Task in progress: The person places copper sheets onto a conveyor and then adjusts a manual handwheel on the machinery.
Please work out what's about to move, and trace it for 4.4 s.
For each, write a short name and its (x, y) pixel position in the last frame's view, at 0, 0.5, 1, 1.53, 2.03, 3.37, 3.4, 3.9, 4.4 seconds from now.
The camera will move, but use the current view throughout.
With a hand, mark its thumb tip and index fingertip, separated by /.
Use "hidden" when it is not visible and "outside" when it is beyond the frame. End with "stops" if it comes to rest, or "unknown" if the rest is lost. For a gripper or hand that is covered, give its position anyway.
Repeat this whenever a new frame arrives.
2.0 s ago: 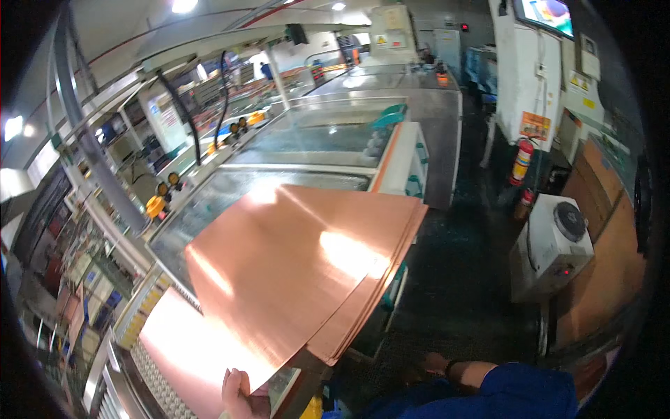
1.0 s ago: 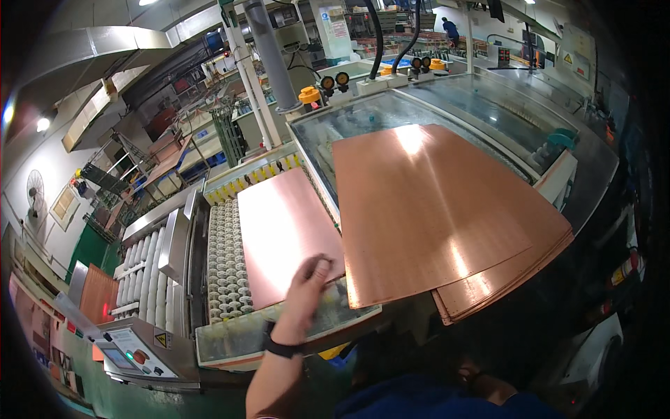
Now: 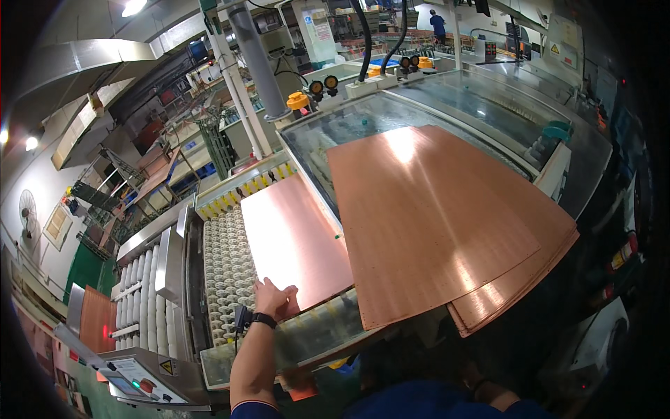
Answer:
copper sheet: (422, 220) (422, 220) (402, 235) (341, 245) (243, 270) (268, 266) stops
copper sheet: hidden hidden hidden (463, 221) (463, 221) (463, 221) (463, 221) (477, 229) (421, 229)
left hand: (294, 289)/(266, 281) (330, 269)/(344, 269) (310, 290)/(319, 280) (247, 303)/(251, 291) (214, 324)/(214, 327) (405, 302)/(384, 275) (419, 303)/(392, 274) (463, 309)/(441, 276) (318, 306)/(323, 293)
right hand: (454, 371)/(454, 365) (459, 378)/(459, 378) (466, 373)/(463, 368) (463, 367)/(461, 366) (443, 366)/(443, 362) (458, 372)/(457, 365) (460, 370)/(459, 363) (461, 385)/(462, 384) (454, 367)/(452, 365)

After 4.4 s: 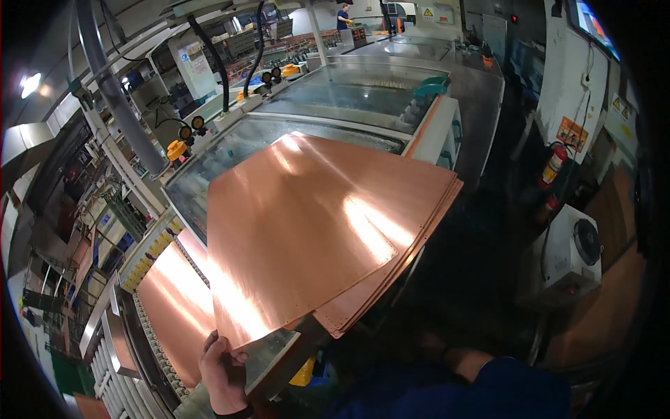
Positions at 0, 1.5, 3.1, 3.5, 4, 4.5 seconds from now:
copper sheet: (296, 239) (283, 239) (272, 243) (277, 240) (277, 244) (226, 282)
left hand: (220, 340)/(222, 327) (199, 332)/(191, 331) (215, 332)/(219, 316) (247, 330)/(245, 317) (240, 330)/(237, 319) (191, 349)/(191, 332)
right hand: (414, 342)/(412, 341) (416, 344)/(413, 344) (423, 350)/(419, 347) (421, 349)/(415, 341) (428, 346)/(422, 338) (436, 342)/(432, 331)

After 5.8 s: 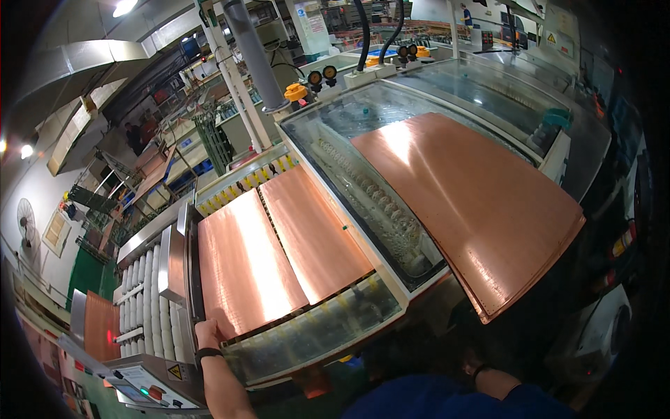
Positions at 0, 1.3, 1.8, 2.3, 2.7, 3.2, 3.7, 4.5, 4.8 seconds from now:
copper sheet: (248, 263) (310, 237) (310, 237) (310, 237) (310, 237) (310, 237) (310, 237) (310, 237) (297, 240)
copper sheet: (473, 201) (456, 218) (421, 216) (442, 188) (454, 181) (425, 194) (440, 211) (455, 209) (455, 209)
left hand: (214, 318)/(217, 323) (489, 300)/(436, 263) (356, 295)/(359, 286) (377, 279)/(378, 269) (366, 286)/(371, 280) (375, 309)/(374, 303) (390, 297)/(382, 303) (327, 292)/(323, 282) (282, 303)/(262, 291)
right hand: (462, 352)/(457, 354) (467, 371)/(465, 369) (464, 362)/(464, 360) (456, 356)/(456, 353) (464, 365)/(464, 371) (462, 364)/(463, 364) (466, 362)/(466, 361) (469, 359)/(467, 357) (467, 353)/(466, 350)

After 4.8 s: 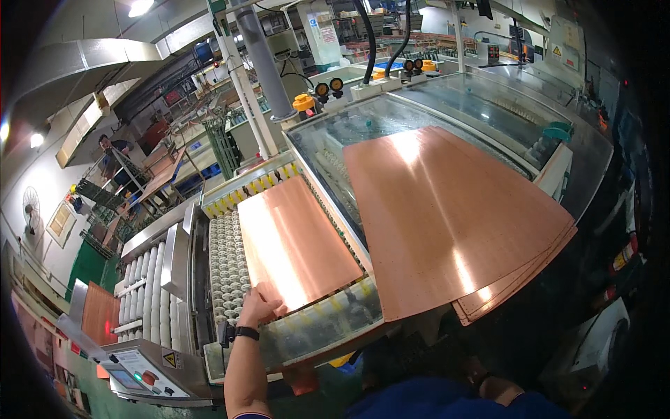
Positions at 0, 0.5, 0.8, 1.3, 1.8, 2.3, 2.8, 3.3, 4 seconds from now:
copper sheet: (295, 243) (302, 240) (304, 238) (324, 230) stops
copper sheet: (445, 217) (445, 217) (445, 217) (445, 217) (434, 222) (416, 221) (271, 247) (253, 258) (259, 260)
left hand: (278, 304)/(260, 291) (289, 303)/(266, 292) (293, 301)/(272, 291) (335, 277)/(347, 275) (335, 290)/(342, 279) (323, 295)/(327, 276) (214, 311)/(218, 302) (211, 315)/(211, 312) (258, 317)/(245, 298)
right hand: (459, 364)/(459, 361) (457, 370)/(460, 365) (458, 369)/(456, 367) (465, 377)/(463, 368) (450, 376)/(448, 373) (460, 376)/(464, 379) (449, 372)/(449, 368) (449, 361)/(446, 358) (454, 366)/(450, 363)

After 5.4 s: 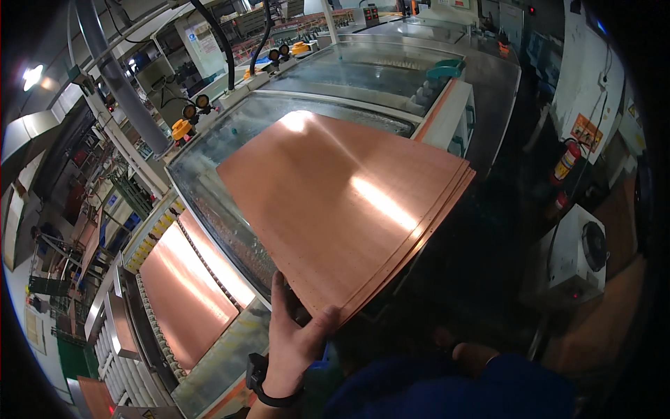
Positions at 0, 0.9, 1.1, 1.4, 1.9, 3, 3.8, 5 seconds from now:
copper sheet: (341, 204) (316, 216) (296, 219) (293, 215) (295, 215) (298, 219) (307, 206) (180, 282)
left hand: (332, 306)/(290, 271) (220, 319)/(222, 295) (218, 328)/(218, 304) (225, 324)/(230, 307) (234, 325)/(237, 311) (234, 314)/(232, 292) (236, 314)/(233, 299) (159, 352)/(160, 345)
right hand: (426, 334)/(426, 333) (425, 332)/(427, 332) (407, 327)/(404, 324) (418, 329)/(414, 324) (420, 330)/(416, 326) (421, 340)/(417, 333) (429, 332)/(423, 318) (410, 333)/(410, 328)

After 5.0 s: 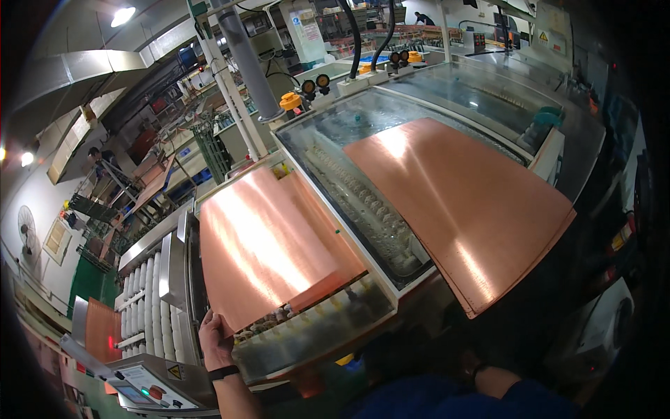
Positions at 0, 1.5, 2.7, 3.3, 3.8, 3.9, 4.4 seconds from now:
copper sheet: (264, 246) (250, 266) (268, 262) stops
copper sheet: (463, 202) (463, 202) (429, 205) (408, 219) (388, 218) (398, 216) (392, 213)
left hand: (218, 310)/(221, 303) (224, 320)/(216, 318) (397, 281)/(396, 273) (346, 299)/(350, 279) (331, 307)/(333, 298) (335, 303)/(338, 301) (341, 305)/(344, 297)
right hand: (455, 358)/(455, 353) (457, 363)/(456, 362) (465, 367)/(464, 364) (460, 363)/(461, 365) (460, 356)/(458, 344) (462, 361)/(461, 347) (455, 364)/(454, 358)

